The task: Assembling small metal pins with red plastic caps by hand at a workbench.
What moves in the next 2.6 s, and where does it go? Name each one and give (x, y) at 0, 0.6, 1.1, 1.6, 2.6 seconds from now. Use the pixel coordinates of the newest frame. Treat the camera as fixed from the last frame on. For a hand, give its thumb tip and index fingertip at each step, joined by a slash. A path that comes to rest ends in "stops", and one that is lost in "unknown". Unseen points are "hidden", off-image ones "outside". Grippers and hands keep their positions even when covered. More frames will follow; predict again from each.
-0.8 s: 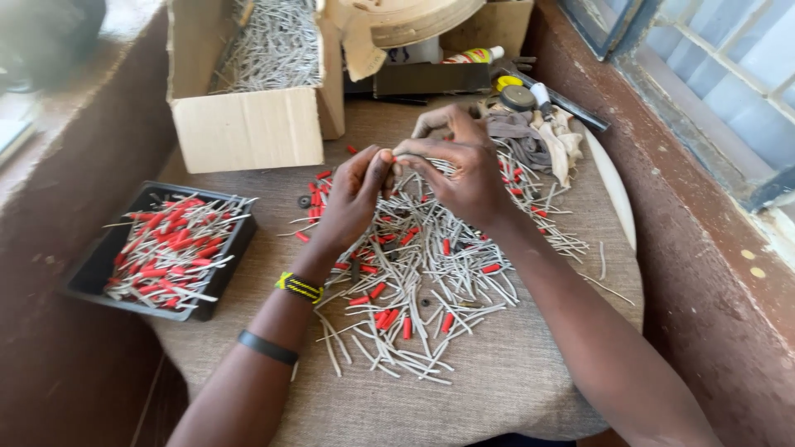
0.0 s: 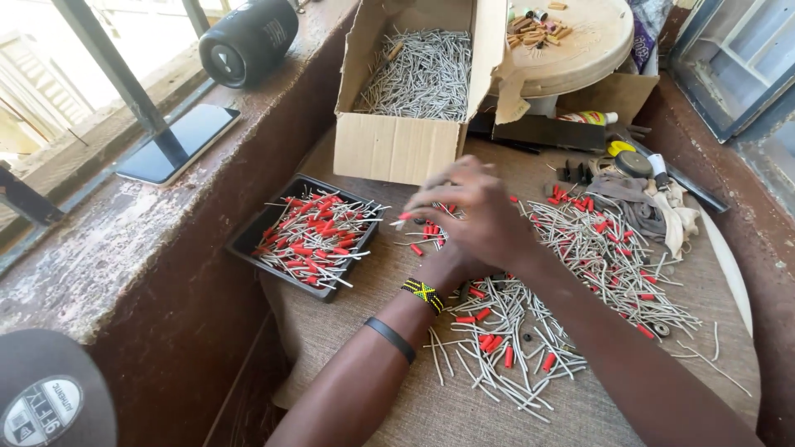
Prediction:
left hand: (524, 244)/(513, 243) (516, 252)/(514, 248) (528, 210)/(527, 194) (499, 226)/(495, 219) (509, 222)/(503, 218)
right hand: (414, 209)/(415, 204) (463, 199)/(464, 193) (517, 230)/(515, 219) (551, 207)/(539, 204) (528, 225)/(519, 214)

